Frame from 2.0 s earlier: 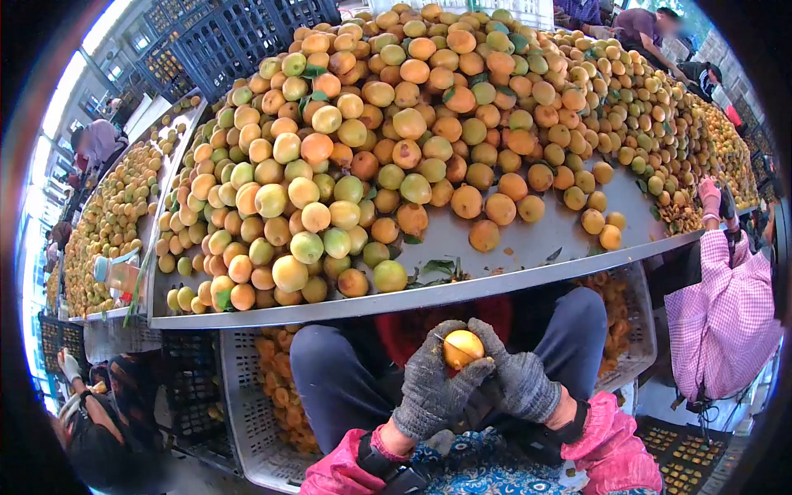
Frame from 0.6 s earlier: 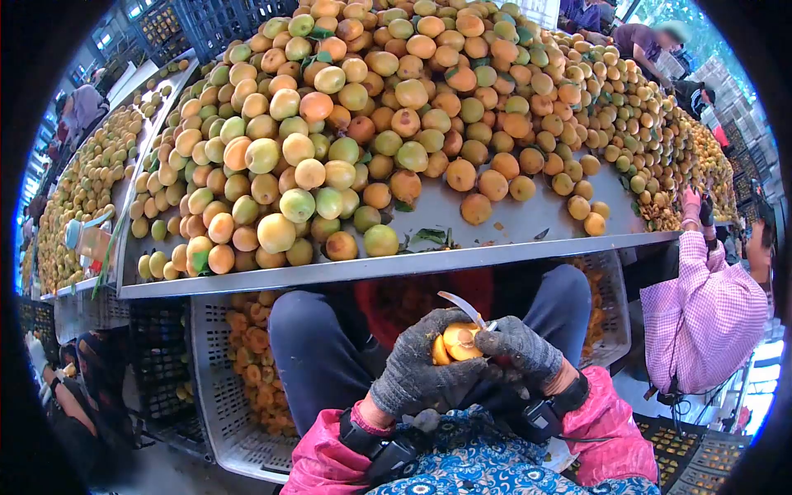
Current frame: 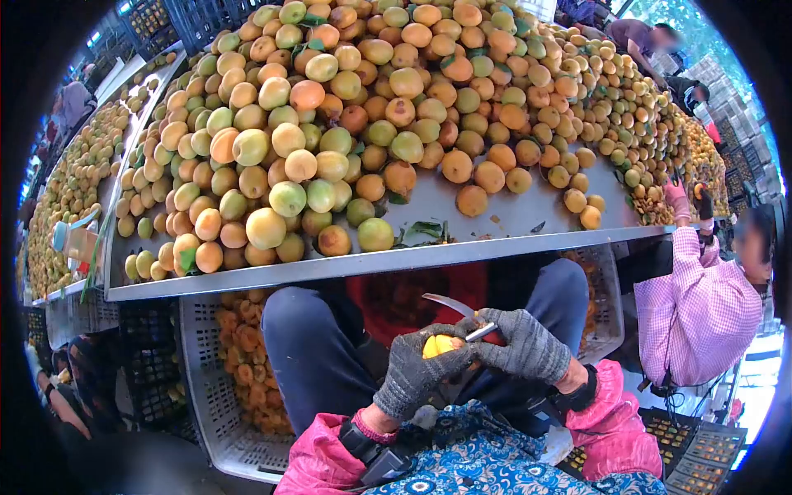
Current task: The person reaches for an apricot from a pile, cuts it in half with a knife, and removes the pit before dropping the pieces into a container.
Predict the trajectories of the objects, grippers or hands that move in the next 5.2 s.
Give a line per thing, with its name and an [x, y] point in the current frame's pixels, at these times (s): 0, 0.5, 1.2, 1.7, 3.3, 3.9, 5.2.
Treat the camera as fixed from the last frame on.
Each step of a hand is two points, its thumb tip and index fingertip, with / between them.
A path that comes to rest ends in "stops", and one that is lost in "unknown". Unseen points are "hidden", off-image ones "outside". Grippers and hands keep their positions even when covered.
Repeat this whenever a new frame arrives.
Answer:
curved paring knife: [465, 312] [461, 318] [514, 293] [547, 258] [566, 274] [576, 262] [478, 212]
yellow-orange apricot: [442, 346] [446, 341] [335, 365] hidden hidden hidden hidden
blemished orange apricot: [471, 200] [471, 200] [471, 200] [471, 200] [655, 409] hidden hidden
yellow-orange apricot: [489, 177] [489, 177] [489, 177] [489, 177] [489, 177] [495, 177] [351, 264]
left hand: [469, 354]/[464, 337] [476, 355]/[464, 326] [291, 346]/[366, 324] [170, 356]/[204, 322] [648, 398]/[647, 387] [499, 199]/[513, 163] [339, 266]/[349, 240]
right hand: [471, 349]/[464, 324] [470, 350]/[459, 326] [486, 323]/[484, 308] [531, 278]/[517, 276] [557, 284]/[544, 288] [572, 273]/[552, 274] [485, 228]/[478, 208]

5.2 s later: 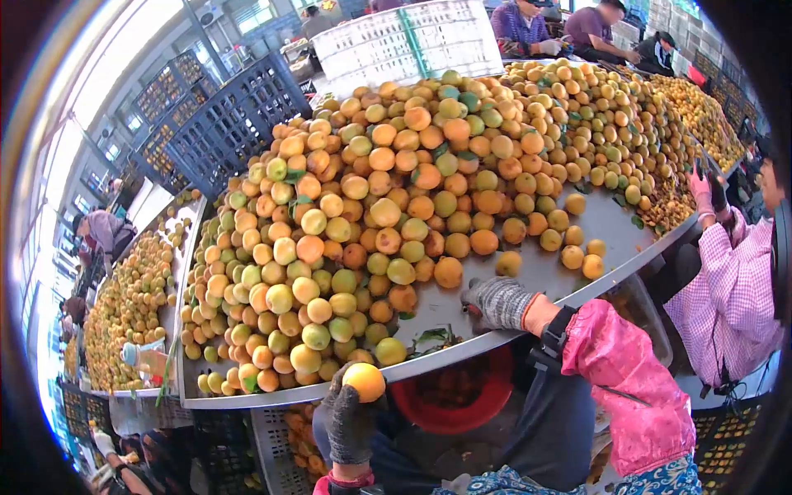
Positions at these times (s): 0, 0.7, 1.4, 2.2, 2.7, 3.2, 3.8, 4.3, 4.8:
curved paring knife: [471, 309] [648, 384] [607, 412] [495, 424] [492, 449] [482, 436] [470, 421] [481, 417] [477, 399]
yellow-orange apricot: [363, 382] [362, 385] [457, 404] [469, 418] [462, 441] [476, 436] [473, 421] [468, 422] [460, 427]
left hand: [345, 391]/[355, 369] [391, 400]/[366, 381] [434, 413]/[471, 396] [441, 438]/[477, 413] [470, 462]/[463, 422] [467, 454]/[469, 415] [496, 430]/[464, 404] [478, 443]/[472, 412] [460, 451]/[461, 424]
right hand: [480, 322]/[471, 305] [633, 404]/[645, 391] [606, 432]/[603, 423] [490, 450]/[493, 431] [492, 455]/[488, 441] [488, 451]/[478, 425] [492, 439]/[485, 394] [487, 429]/[476, 402] [468, 431]/[469, 407]

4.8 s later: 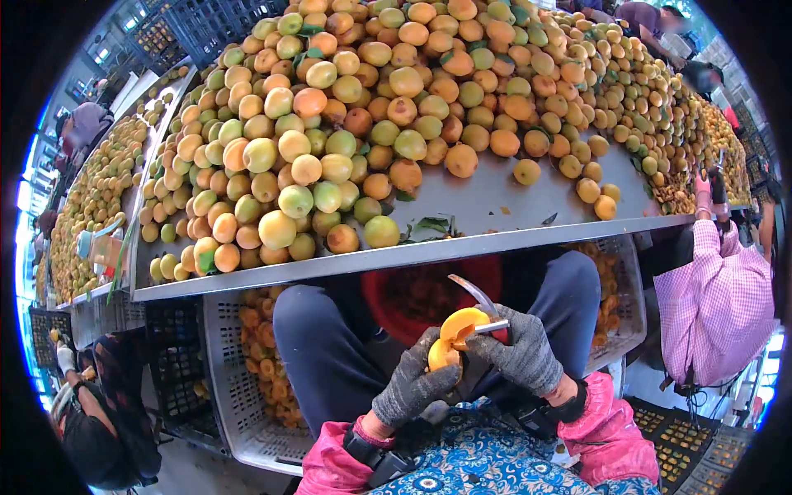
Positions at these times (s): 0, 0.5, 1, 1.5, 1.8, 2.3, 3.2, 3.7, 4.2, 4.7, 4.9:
curved paring knife: [485, 306] [470, 293] [364, 333] [439, 343] [461, 341] [458, 341] [470, 296] [453, 298] [523, 249] [530, 232] [539, 225]
yellow-orange apricot: [455, 339] [414, 385] [374, 379] [425, 382] [427, 362] [437, 349] [446, 332] [225, 356] hidden hidden hidden
orange apricot with brown spot: [460, 161] [460, 161] [460, 161] [460, 161] [460, 161] [460, 161] [460, 161] [460, 161] [460, 161] [476, 172] [475, 172]
left hand: [459, 369]/[458, 335] [407, 393]/[436, 366] [346, 359]/[396, 365] [410, 366]/[428, 368] [406, 345]/[437, 344] [429, 333]/[437, 331] [451, 323]/[442, 296] [234, 352]/[228, 320] [469, 156]/[453, 136] [489, 183]/[472, 155] [488, 184]/[472, 154]
right hand: [470, 344]/[473, 314] [455, 325]/[449, 335] [368, 380]/[360, 340] [416, 366]/[408, 350] [435, 355]/[429, 331] [450, 344]/[445, 321] [454, 326]/[465, 314] [451, 324]/[448, 306] [497, 274]/[499, 259] [529, 252]/[517, 251] [540, 245]/[521, 247]

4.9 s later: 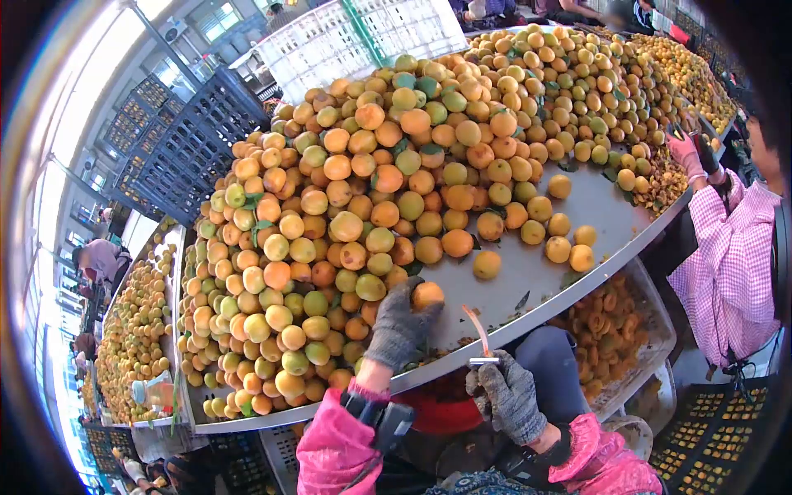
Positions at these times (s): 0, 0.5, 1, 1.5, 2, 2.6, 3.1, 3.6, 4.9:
curved paring knife: [484, 344] [454, 384] [419, 382] [462, 423] [466, 440] [454, 438] [428, 405] [427, 416] [350, 449]
orange apricot with brown spot: [427, 297] [422, 388] [438, 412] [424, 418] [428, 439] [422, 443] [420, 411] [416, 414] [335, 466]
left hand: [439, 308]/[419, 282] [407, 403]/[414, 374] [431, 436]/[425, 395] [421, 451]/[425, 393] [429, 468]/[436, 413] [413, 467]/[426, 429] [412, 439]/[401, 390] [418, 423]/[407, 402] [315, 463]/[338, 446]
right hand: [483, 367]/[474, 367] [454, 413]/[453, 405] [446, 435]/[444, 413] [458, 439]/[454, 415] [460, 453]/[447, 431] [459, 451]/[450, 429] [440, 433]/[430, 392] [437, 434]/[427, 387] [351, 468]/[359, 462]

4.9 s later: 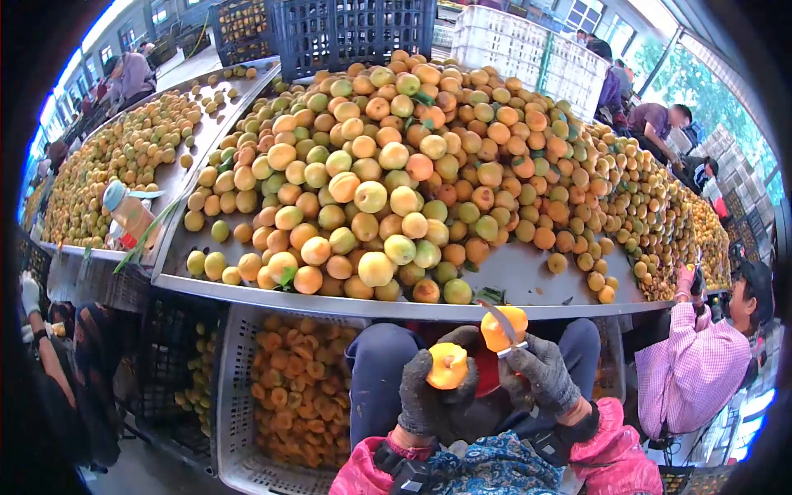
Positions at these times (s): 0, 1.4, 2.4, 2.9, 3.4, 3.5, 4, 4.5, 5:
curved paring knife: [509, 334] [525, 360] [524, 373] [512, 375] [509, 374] [528, 367] [515, 384] [522, 353] [549, 337]
orange apricot with brown spot: [448, 365] [512, 354] [516, 369] [517, 367] [510, 368] [509, 364] [497, 382] [498, 369] [498, 378]
left hand: [420, 358]/[462, 341] [494, 337]/[521, 338] [510, 361]/[510, 369] [527, 369]/[518, 362] [517, 363]/[509, 364] [517, 360]/[508, 360] [481, 357]/[504, 371] [493, 366]/[490, 361] [486, 363]/[500, 361]
right hand: [507, 354]/[494, 357] [516, 383]/[527, 349] [525, 393]/[528, 375] [517, 392]/[519, 378] [514, 393]/[516, 379] [530, 384]/[528, 376] [508, 394]/[509, 367] [506, 369]/[505, 362] [539, 346]/[518, 363]

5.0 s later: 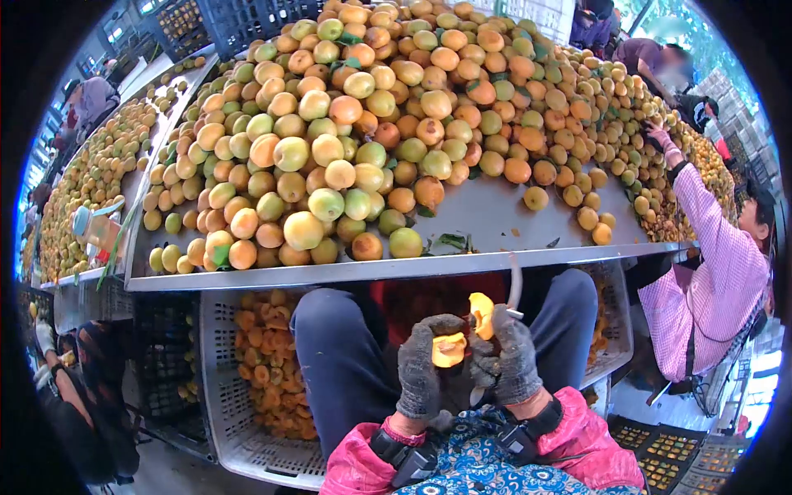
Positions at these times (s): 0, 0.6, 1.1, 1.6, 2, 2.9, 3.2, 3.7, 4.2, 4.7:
curved paring knife: [515, 295] [466, 333] [491, 321] [501, 316] [533, 312] [513, 303] [510, 310] [528, 285] [546, 281] [535, 271]
orange apricot with brown spot: [449, 349] [442, 367] [463, 354] [468, 350] [447, 352] [457, 367] [419, 388] hidden hidden hidden
deep orange apricot: [517, 171] [517, 171] [517, 171] [517, 171] [517, 171] [517, 171] [517, 171] [517, 171] [524, 173] [497, 216]
left hand: [430, 332]/[455, 326] [445, 344]/[459, 338] [474, 350]/[476, 332] [477, 338]/[473, 324] [424, 320]/[466, 323] [460, 350]/[463, 327] [406, 378]/[411, 356] [326, 290]/[311, 269] [524, 180]/[530, 158] [499, 230]/[507, 193]
right hand: [501, 307]/[477, 328] [443, 367]/[442, 339] [462, 341]/[461, 333] [478, 333]/[462, 335] [501, 333]/[484, 335] [478, 344]/[467, 339] [473, 355]/[460, 346] [506, 307]/[497, 304] [528, 290]/[517, 290] [525, 295]/[517, 291]

